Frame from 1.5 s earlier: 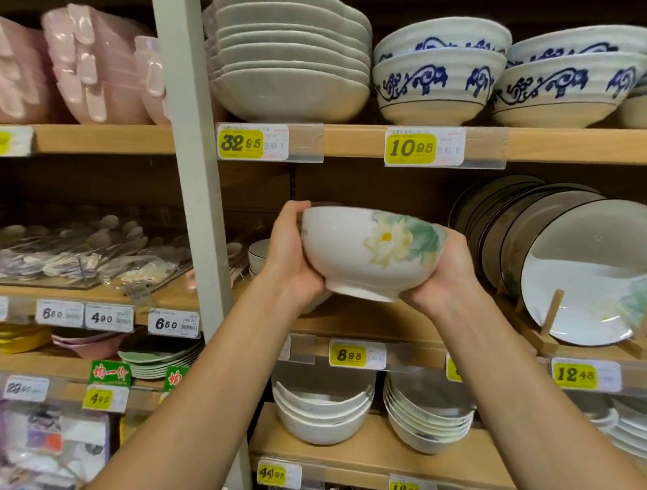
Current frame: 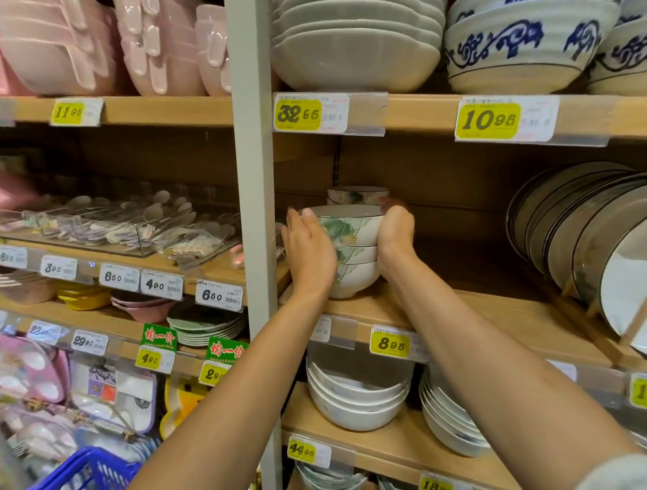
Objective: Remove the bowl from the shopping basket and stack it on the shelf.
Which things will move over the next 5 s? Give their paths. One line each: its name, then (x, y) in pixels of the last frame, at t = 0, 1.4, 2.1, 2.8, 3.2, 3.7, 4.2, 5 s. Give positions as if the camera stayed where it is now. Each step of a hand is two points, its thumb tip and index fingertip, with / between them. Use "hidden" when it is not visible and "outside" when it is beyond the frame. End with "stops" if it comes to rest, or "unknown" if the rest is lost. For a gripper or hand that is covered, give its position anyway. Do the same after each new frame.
white floral bowl: (346, 226) (343, 227) (345, 227) (347, 217) (349, 211) stops
stack of two floral bowls: (351, 271) (353, 269) (344, 259) (347, 239) (351, 232) (353, 230) (347, 238) (347, 238)
left hand: (304, 209)/(288, 205) (307, 226)/(282, 222) (330, 266)/(302, 242) (330, 240)/(309, 232) (330, 235)/(331, 233) (335, 234)/(333, 235) (332, 269)/(345, 262) outside
right hand: (385, 208)/(370, 213) (386, 216)/(387, 226) (330, 264)/(375, 234) (333, 244)/(365, 238) (355, 250)/(365, 253) (352, 250)/(365, 258) (418, 257)/(406, 253) outside

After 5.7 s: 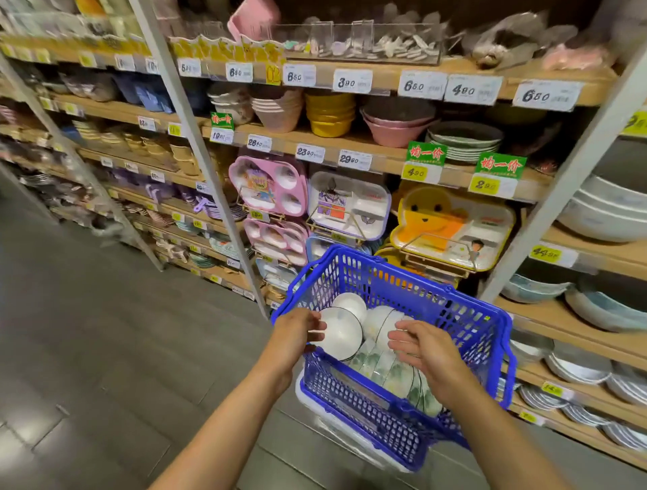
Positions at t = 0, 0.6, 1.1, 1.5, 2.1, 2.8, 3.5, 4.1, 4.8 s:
white floral bowl: (338, 333) (338, 333) (333, 355) (339, 349) (368, 274) (406, 182) outside outside outside
left hand: (312, 316)/(325, 319) (318, 311)/(322, 314) (320, 327)/(312, 334) (319, 320)/(312, 327) (336, 240)/(345, 237) (360, 142)/(379, 145) outside outside outside
right hand: (406, 326)/(394, 328) (371, 322)/(368, 326) (362, 329)/(360, 329) (361, 324)/(365, 318) (389, 252)/(393, 264) (449, 140)/(425, 136) outside outside outside

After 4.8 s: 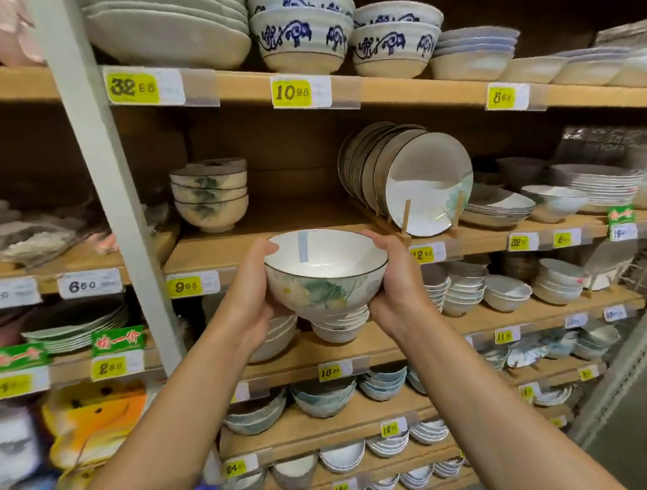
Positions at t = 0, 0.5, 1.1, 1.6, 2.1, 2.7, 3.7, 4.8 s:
white floral bowl: (326, 274) (280, 245) (218, 226) (199, 233) stops
left hand: (278, 246)/(296, 246) (231, 223)/(252, 217) (231, 233)/(170, 220) (230, 256)/(165, 238) (225, 264)/(167, 242) (217, 309)/(218, 287) unknown
right hand: (369, 241)/(353, 235) (316, 211)/(302, 205) (252, 203)/(246, 196) (235, 213)/(226, 212) (236, 209)/(225, 208) (279, 231)/(274, 213) outside outside

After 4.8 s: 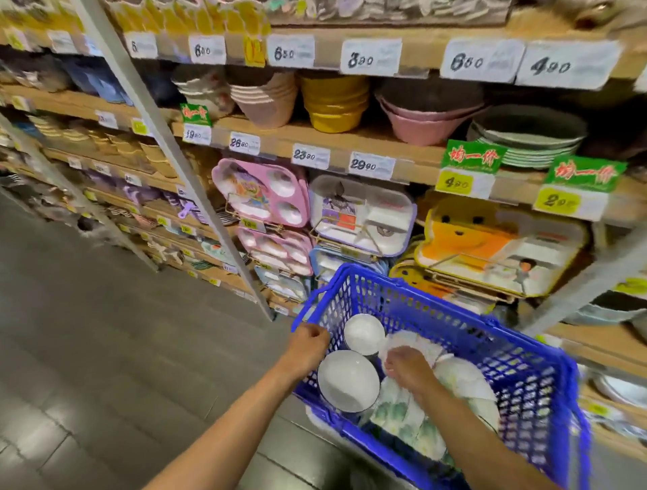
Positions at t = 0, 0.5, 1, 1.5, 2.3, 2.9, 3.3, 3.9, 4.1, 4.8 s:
white floral bowl: (348, 381) (349, 379) (349, 386) (348, 378) (369, 302) (359, 181) (456, 196) hidden hidden hidden
left hand: (326, 334)/(328, 344) (337, 363)/(334, 362) (339, 372)/(326, 374) (343, 370)/(331, 369) (337, 291)/(336, 283) (324, 145)/(349, 134) (408, 126)/(459, 102) unknown
right hand: (391, 363)/(388, 366) (371, 357)/(378, 353) (373, 374)/(375, 368) (367, 363)/(372, 358) (409, 292)/(402, 290) (418, 162)/(404, 164) outside/(569, 133) unknown

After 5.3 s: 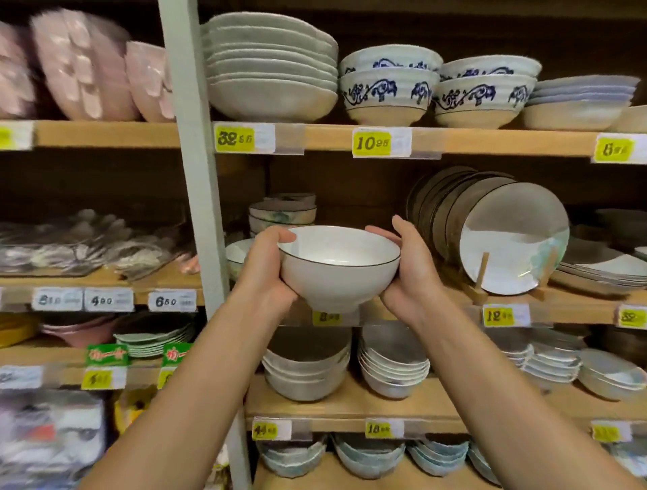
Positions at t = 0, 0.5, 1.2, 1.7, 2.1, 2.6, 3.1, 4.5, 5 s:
white floral bowl: (339, 267) (305, 233) (302, 219) (308, 212) (319, 211) (294, 219) (267, 234) (269, 248) (270, 247)
left hand: (301, 242)/(310, 226) (282, 209)/(286, 202) (281, 185)/(266, 184) (336, 203)/(256, 166) (315, 205)/(275, 173) (317, 234)/(243, 180) (308, 281)/(257, 247) (316, 304)/(278, 264) (302, 305)/(274, 261)
right hand: (393, 219)/(362, 228) (341, 209)/(337, 206) (321, 196)/(306, 196) (341, 185)/(323, 193) (341, 197)/(317, 197) (315, 209)/(292, 210) (295, 225)/(295, 217) (296, 245)/(292, 238) (317, 231)/(308, 229)

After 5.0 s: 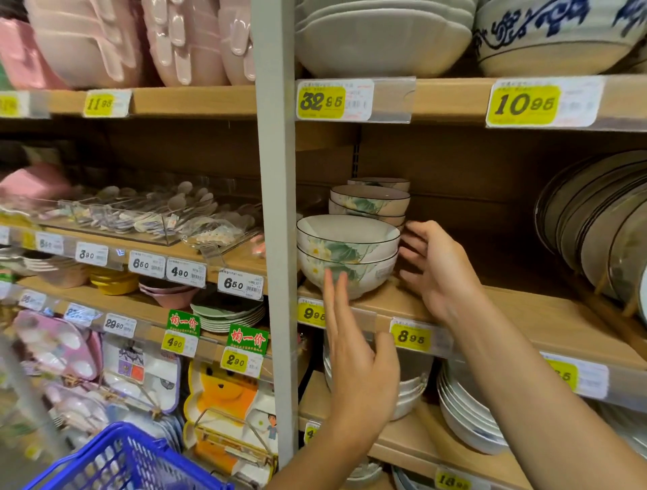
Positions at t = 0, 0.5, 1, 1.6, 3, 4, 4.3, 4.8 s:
white floral bowl: hidden outside outside outside outside outside outside (5, 457)
left hand: (379, 323)/(351, 264) (206, 488)/(229, 462) outside outside outside outside outside (2, 431)/(54, 426)
right hand: (411, 228)/(398, 224) (422, 332)/(401, 330) outside outside outside outside outside (70, 434)/(71, 440)

